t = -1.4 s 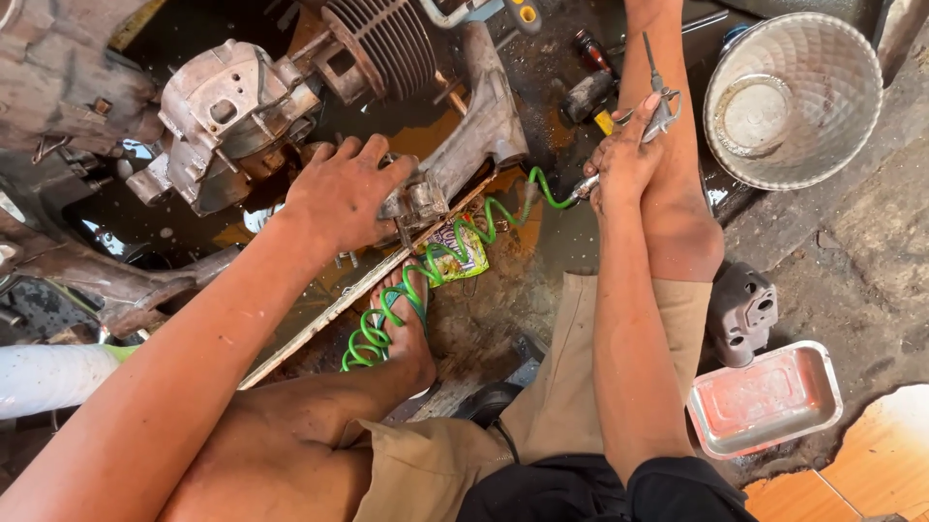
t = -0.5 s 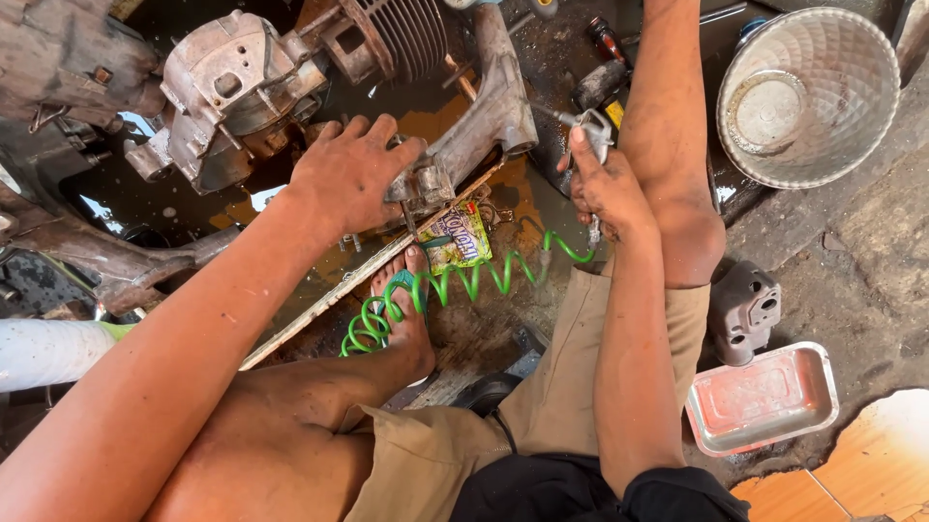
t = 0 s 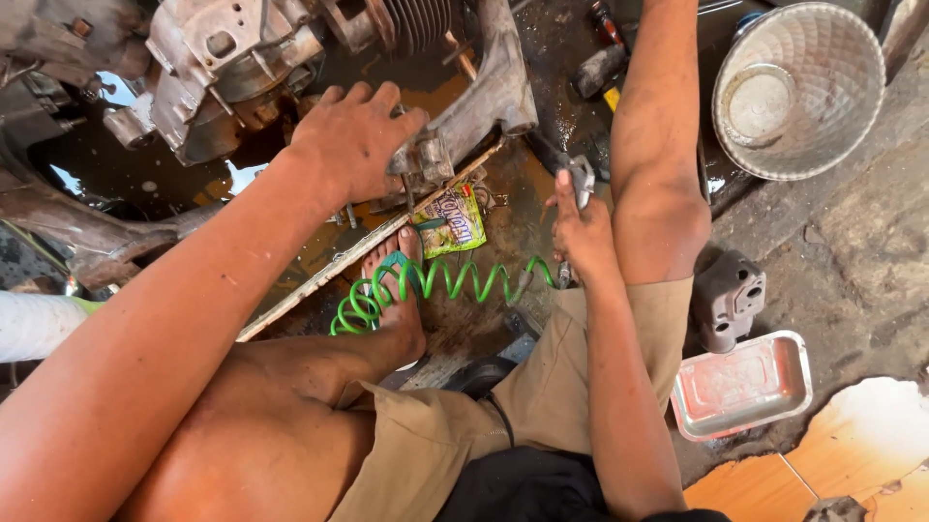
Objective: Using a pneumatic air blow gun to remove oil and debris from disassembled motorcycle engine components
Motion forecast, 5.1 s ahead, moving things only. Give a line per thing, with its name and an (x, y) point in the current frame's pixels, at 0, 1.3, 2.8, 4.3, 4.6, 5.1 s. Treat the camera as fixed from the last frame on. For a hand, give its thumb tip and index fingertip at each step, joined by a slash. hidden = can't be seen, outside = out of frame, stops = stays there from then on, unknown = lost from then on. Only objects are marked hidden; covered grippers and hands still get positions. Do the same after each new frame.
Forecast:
metal air blow gun with green coiled hose: (575, 177) (553, 198) (513, 240) (510, 206) (501, 206) (503, 202)
aluminium crankcase half with long arm: (433, 148) (431, 150) (456, 147) (437, 141) (440, 135) (446, 135)
left hand: (383, 190)/(418, 119) (390, 193)/(417, 125) (423, 174)/(439, 95) (406, 183)/(423, 115) (412, 195)/(426, 132) (411, 198)/(426, 131)
right hand: (565, 177)/(550, 208) (535, 198)/(524, 226) (494, 242)/(498, 271) (497, 215)/(489, 233) (482, 214)/(485, 237) (483, 208)/(487, 232)

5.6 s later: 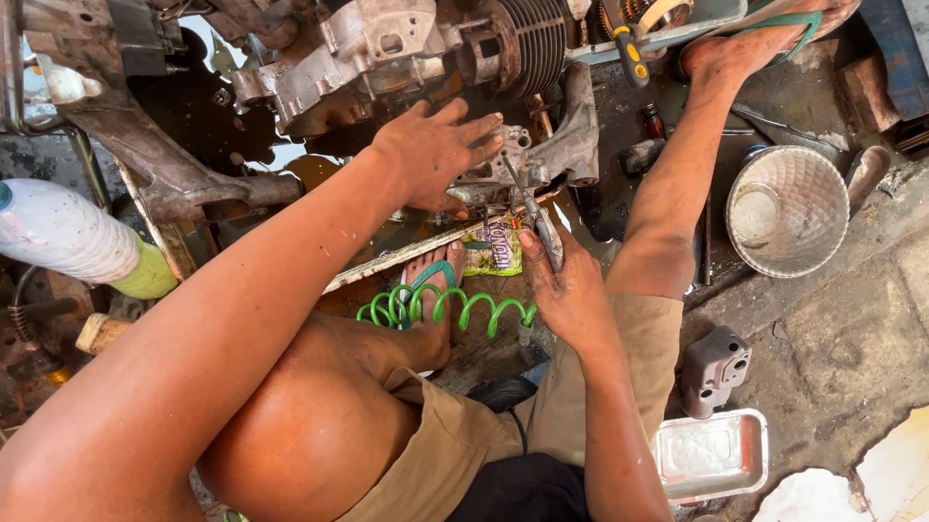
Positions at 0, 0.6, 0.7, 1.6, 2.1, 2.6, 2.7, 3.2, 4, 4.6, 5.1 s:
metal air blow gun with green coiled hose: (544, 232) (501, 224) (499, 224) (502, 218) (507, 219) (514, 223) (519, 228) (523, 232) (521, 236) (531, 245) (568, 266)
left hand: (460, 213)/(489, 148) (458, 214)/(490, 146) (458, 213)/(490, 145) (459, 215)/(496, 142) (459, 220)/(500, 139) (459, 218)/(500, 139) (458, 220)/(500, 138) (461, 218)/(503, 138) (475, 220)/(505, 155) (480, 222)/(500, 160) (467, 215)/(488, 158)
right hand: (525, 230)/(533, 256) (509, 243)/(524, 239) (509, 244)/(522, 237) (510, 240)/(524, 211) (520, 253)/(541, 227) (526, 254)/(548, 225) (532, 260)/(550, 230) (539, 266)/(551, 229) (532, 271)/(546, 237) (534, 275)/(545, 249) (553, 272)/(544, 287)

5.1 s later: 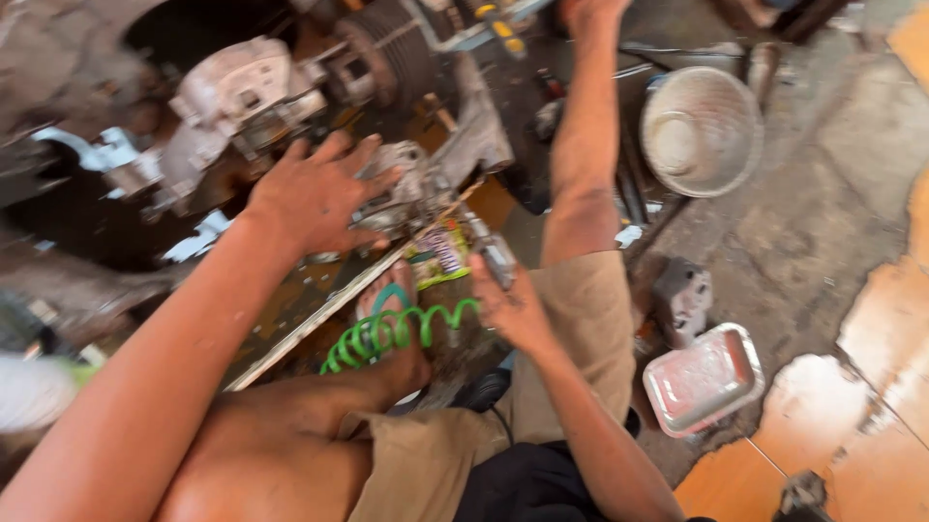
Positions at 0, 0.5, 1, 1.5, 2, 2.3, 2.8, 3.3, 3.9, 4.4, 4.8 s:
metal air blow gun with green coiled hose: (493, 257) (451, 283) (445, 268) (438, 260) (457, 260) (469, 250) (478, 225) (478, 220) (486, 244) (461, 286) (415, 319)
left hand: (379, 240)/(384, 178) (361, 237)/(361, 163) (366, 228)/(364, 139) (367, 225)/(368, 139) (367, 225)/(366, 138) (366, 226)/(364, 141) (367, 225)/(364, 139) (367, 227)/(364, 140) (365, 228)/(360, 143) (346, 247)/(345, 147) (330, 246)/(321, 169)
right hand: (480, 268)/(478, 284) (439, 285)/(435, 299) (424, 279)/(446, 298) (414, 275)/(431, 278) (435, 274)/(454, 291) (446, 257)/(461, 276) (453, 242)/(473, 256) (456, 228)/(482, 263) (459, 262)/(461, 273) (447, 296)/(451, 303) (403, 331)/(410, 326)

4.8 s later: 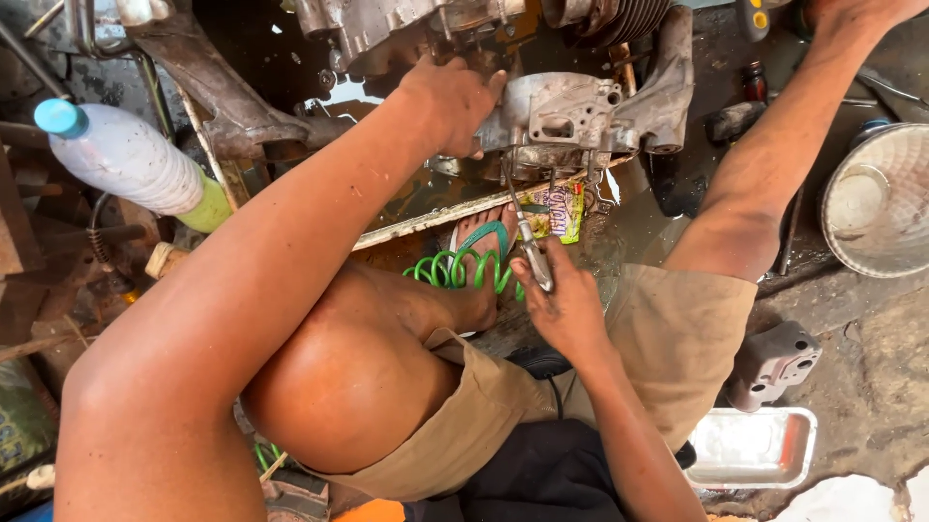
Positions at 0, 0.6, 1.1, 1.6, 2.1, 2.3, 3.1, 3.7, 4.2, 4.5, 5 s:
metal air blow gun with green coiled hose: (534, 258) (501, 238) (501, 237) (507, 237) (504, 237) (505, 238) (509, 236) (534, 227) (518, 251) (543, 247) (570, 243)
aluminium crankcase half with long arm: (569, 113) (575, 113) (579, 113) (577, 110) (577, 113) (578, 113) (579, 114) (579, 116) (588, 114) stops
left hand: (475, 154)/(498, 71) (448, 135)/(501, 72) (449, 134)/(501, 72) (447, 135)/(502, 71) (446, 126)/(501, 71) (446, 126)/(500, 72) (443, 125)/(502, 71) (442, 127)/(502, 69) (441, 152)/(446, 160) (509, 151)/(483, 163) (483, 61)/(474, 90)
right hand: (519, 265)/(526, 263) (491, 253)/(518, 218) (497, 258)/(521, 209) (490, 253)/(522, 218) (499, 255)/(521, 219) (492, 250)/(522, 215) (499, 248)/(520, 224) (516, 231)/(527, 241) (518, 274)/(526, 238) (527, 261)/(538, 243) (541, 241)/(559, 233)

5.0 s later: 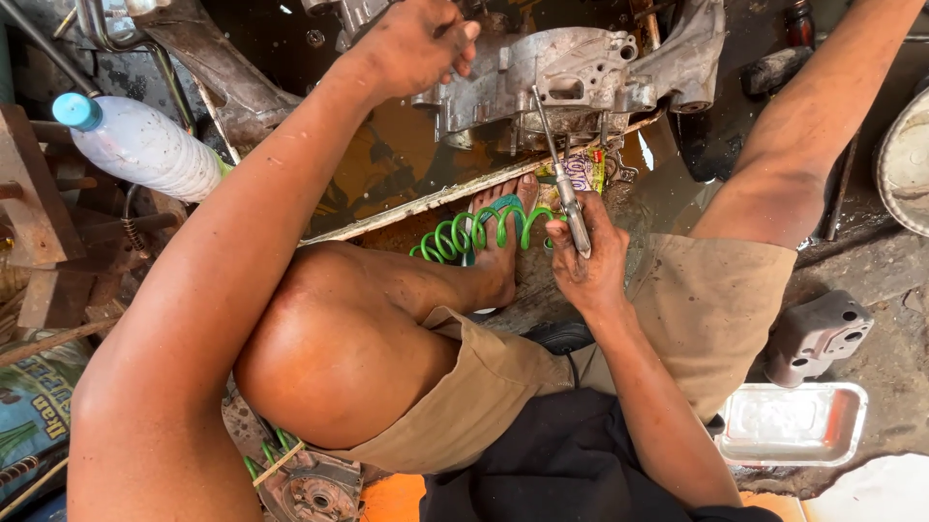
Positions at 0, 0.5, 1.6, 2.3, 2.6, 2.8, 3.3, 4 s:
metal air blow gun with green coiled hose: (575, 218) (564, 216) (476, 207) (479, 229) (470, 215) (467, 212) (469, 210) (462, 220)
left hand: (474, 30)/(467, 62) (509, 61)/(500, 84) (453, 112)/(460, 82) (442, 118)/(455, 81) (436, 108)/(446, 73) (438, 105)/(445, 68) (434, 102)/(444, 66) (435, 99)/(443, 57)
right hand: (544, 216)/(564, 207) (550, 232)/(555, 206) (497, 227)/(505, 193) (499, 256)/(502, 209) (486, 236)/(495, 193) (485, 235)/(495, 187) (486, 230)/(496, 191) (483, 241)/(491, 199)

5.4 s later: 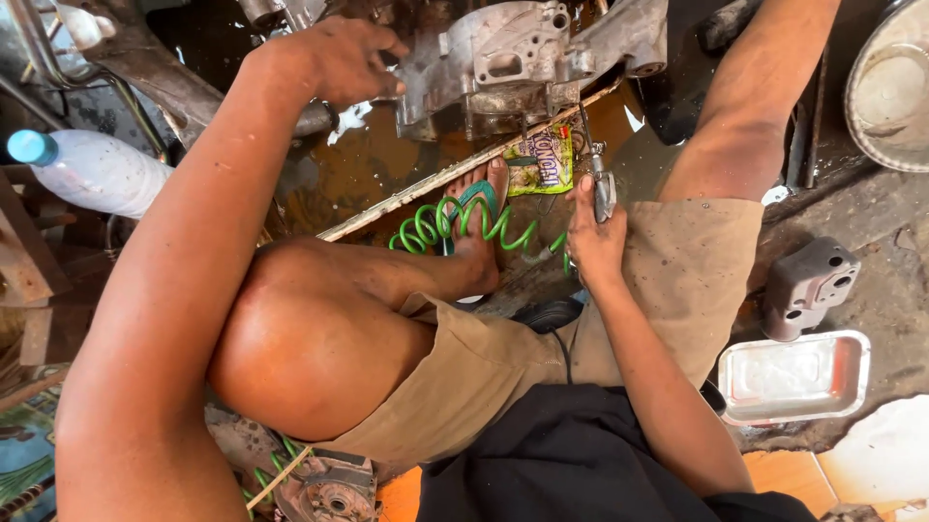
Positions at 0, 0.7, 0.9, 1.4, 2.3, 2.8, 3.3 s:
aluminium crankcase half with long arm: (517, 55) (514, 59) (513, 60) (512, 64) (511, 66) stops

